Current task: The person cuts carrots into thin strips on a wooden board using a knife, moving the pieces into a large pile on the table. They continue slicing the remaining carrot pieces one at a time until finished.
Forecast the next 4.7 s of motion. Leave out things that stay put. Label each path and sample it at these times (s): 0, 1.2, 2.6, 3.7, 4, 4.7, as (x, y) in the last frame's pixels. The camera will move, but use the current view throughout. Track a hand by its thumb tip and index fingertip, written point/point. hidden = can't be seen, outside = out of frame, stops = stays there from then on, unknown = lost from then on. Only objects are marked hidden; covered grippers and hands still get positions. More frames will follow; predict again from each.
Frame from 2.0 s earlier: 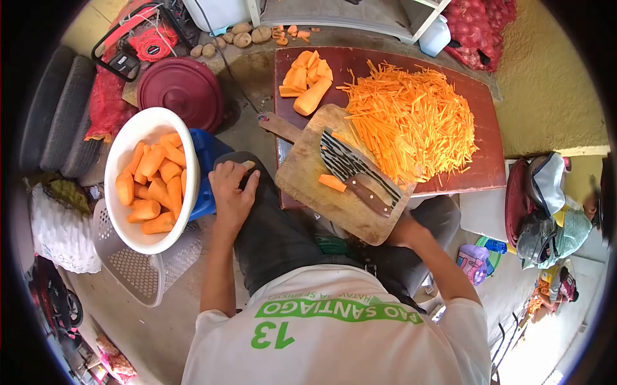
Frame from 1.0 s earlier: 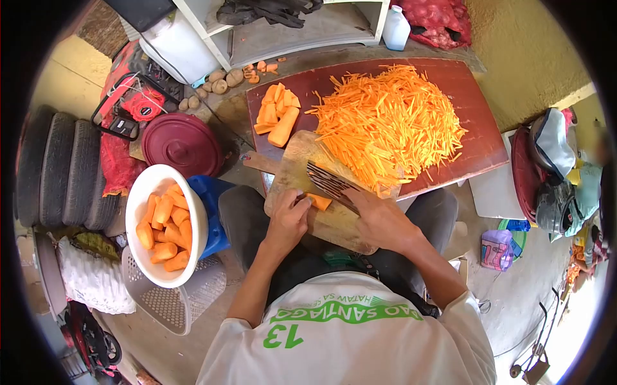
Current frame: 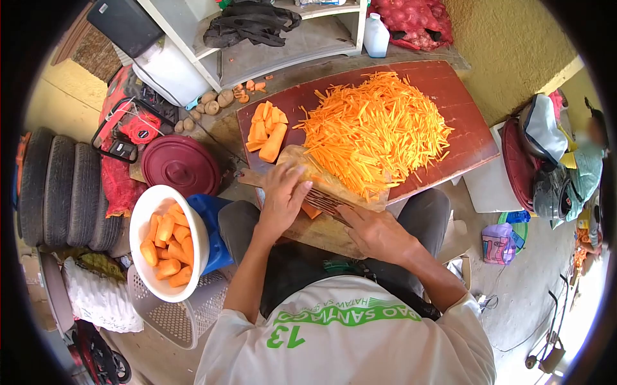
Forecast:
knife with striped blade and wooden handle: (328, 204) (341, 180) (369, 133) (382, 126) (393, 125) (414, 122)
pile of thin carrot strips: (376, 131) (376, 131) (376, 117) (376, 122) stops
left hand: (308, 183)/(303, 169) (316, 219)/(308, 206) (316, 219)/(308, 206) (331, 95)/(320, 86) (351, 84)/(342, 84) (368, 96)/(348, 89)
right hand: (352, 232)/(345, 210) (360, 198)/(355, 177) (396, 158)/(382, 136) (406, 148)/(398, 125) (422, 142)/(411, 123) (449, 135)/(439, 118)

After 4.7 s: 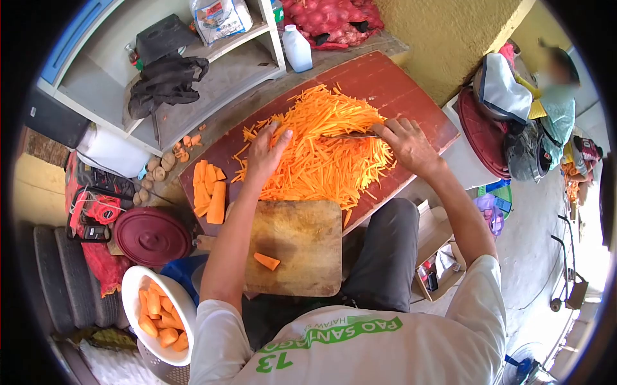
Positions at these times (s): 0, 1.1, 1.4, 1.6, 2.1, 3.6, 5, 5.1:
knife with striped blade and wooden handle: (353, 136) (385, 126) (392, 135) (385, 143) (377, 151) (368, 159) (278, 256) (278, 262)
left hand: (291, 130)/(274, 123) (292, 141)/(271, 126) (314, 143)/(297, 123) (354, 144)/(338, 118) (358, 141)/(351, 116) (374, 130)/(362, 103) (274, 271)/(266, 264) (276, 268)/(269, 262)
right hand: (393, 140)/(375, 126) (419, 129)/(408, 117) (421, 134)/(411, 124) (416, 138)/(407, 127) (407, 142)/(400, 132) (399, 150)/(394, 139) (309, 276)/(293, 252) (310, 282)/(291, 257)

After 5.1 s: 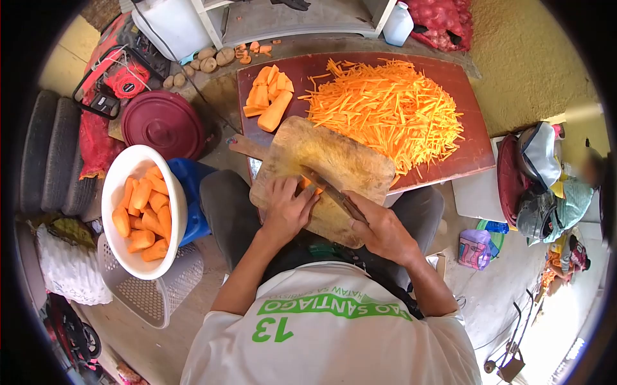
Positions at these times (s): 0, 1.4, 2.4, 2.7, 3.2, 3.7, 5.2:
knife with striped blade and wooden handle: (331, 191) (314, 187) (314, 189) (314, 193) (308, 183) (309, 186) (397, 156)
left hand: (314, 200)/(312, 189) (312, 200)/(314, 189) (308, 203)/(310, 191) (307, 200)/(309, 190) (306, 204)/(309, 192) (307, 202)/(307, 194) (373, 143)/(371, 112)
right hand: (355, 224)/(348, 191) (332, 215)/(330, 194) (331, 221)/(329, 201) (328, 219)/(326, 199) (325, 213)/(324, 194) (325, 211)/(324, 194) (417, 191)/(412, 168)

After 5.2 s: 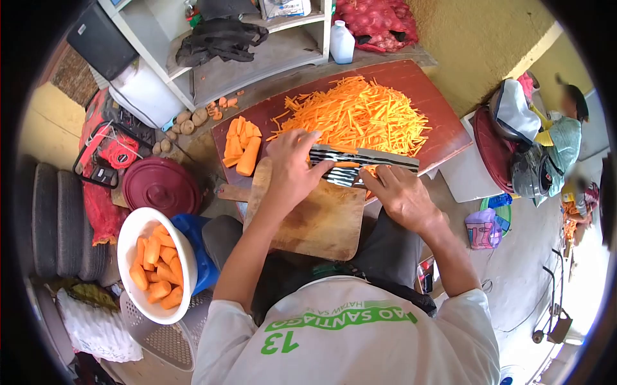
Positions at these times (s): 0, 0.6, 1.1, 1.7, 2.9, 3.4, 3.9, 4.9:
knife with striped blade and wooden handle: (352, 166) (372, 164) (363, 171) (355, 176) (323, 211) (323, 212) (325, 208) (334, 213)
handful of carrot slices: (240, 135) (240, 135) (240, 135) (240, 135) (240, 135) (241, 132) (248, 126) (282, 157)
left hand: (329, 161)/(318, 136) (360, 164)/(351, 126) (349, 150)/(339, 121) (321, 150)/(312, 127) (254, 169)/(243, 154) (239, 135)/(224, 125) (260, 132)/(246, 118) (284, 155)/(273, 142)
right hand: (381, 191)/(367, 172) (387, 192)/(378, 173) (381, 199)/(370, 180) (379, 200)/(369, 183) (350, 231)/(343, 207) (347, 234)/(341, 211) (349, 227)/(344, 206) (359, 232)/(350, 213)

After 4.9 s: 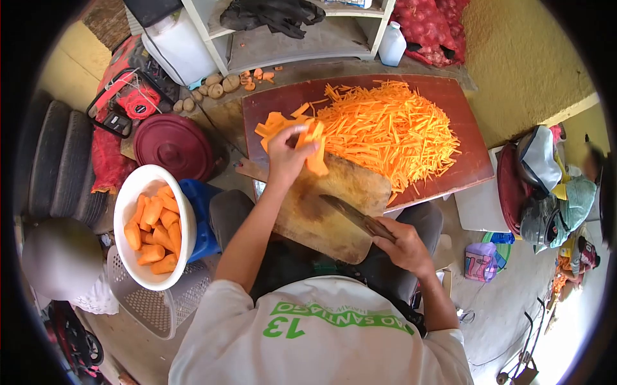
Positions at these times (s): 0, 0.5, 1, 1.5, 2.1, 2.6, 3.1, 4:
knife with striped blade and wooden handle: (355, 216) (360, 201) (357, 191) (357, 190) (359, 199) (362, 205) (357, 201) (336, 215)
handful of carrot slices: (312, 144) (307, 176) (311, 175) (309, 172) (296, 172) (301, 177) (311, 163) (314, 158)
flat carrot slice: hidden hidden hidden hidden (332, 205) (330, 204) (330, 204) (315, 207)
left hand: (317, 144)/(308, 127) (308, 200)/(293, 167) (315, 195)/(316, 157) (310, 190)/(312, 157) (335, 220)/(323, 194) (309, 194)/(301, 166) (305, 182)/(303, 160) (315, 221)/(310, 211)
right hand: (375, 240)/(371, 220) (376, 228)/(375, 207) (373, 214)/(372, 192) (372, 215)/(373, 193) (374, 225)/(375, 200) (377, 232)/(376, 209) (372, 229)/(372, 205) (354, 241)/(351, 217)

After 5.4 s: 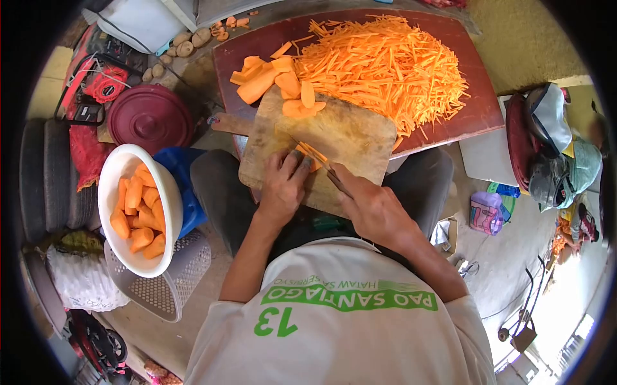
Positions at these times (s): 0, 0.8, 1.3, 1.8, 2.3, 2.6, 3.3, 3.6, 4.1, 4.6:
knife with striped blade and wooden handle: (326, 167) (326, 167) (324, 168) (320, 166) (319, 165) (318, 168) (318, 164) (314, 161) (317, 169) (322, 172)
right hand: (342, 199)/(338, 166) (342, 198)/(338, 163) (344, 199)/(337, 164) (339, 196)/(333, 162) (341, 196)/(335, 160) (342, 201)/(335, 168) (340, 195)/(332, 161) (336, 190)/(329, 156) (341, 201)/(335, 167) (344, 203)/(336, 173)

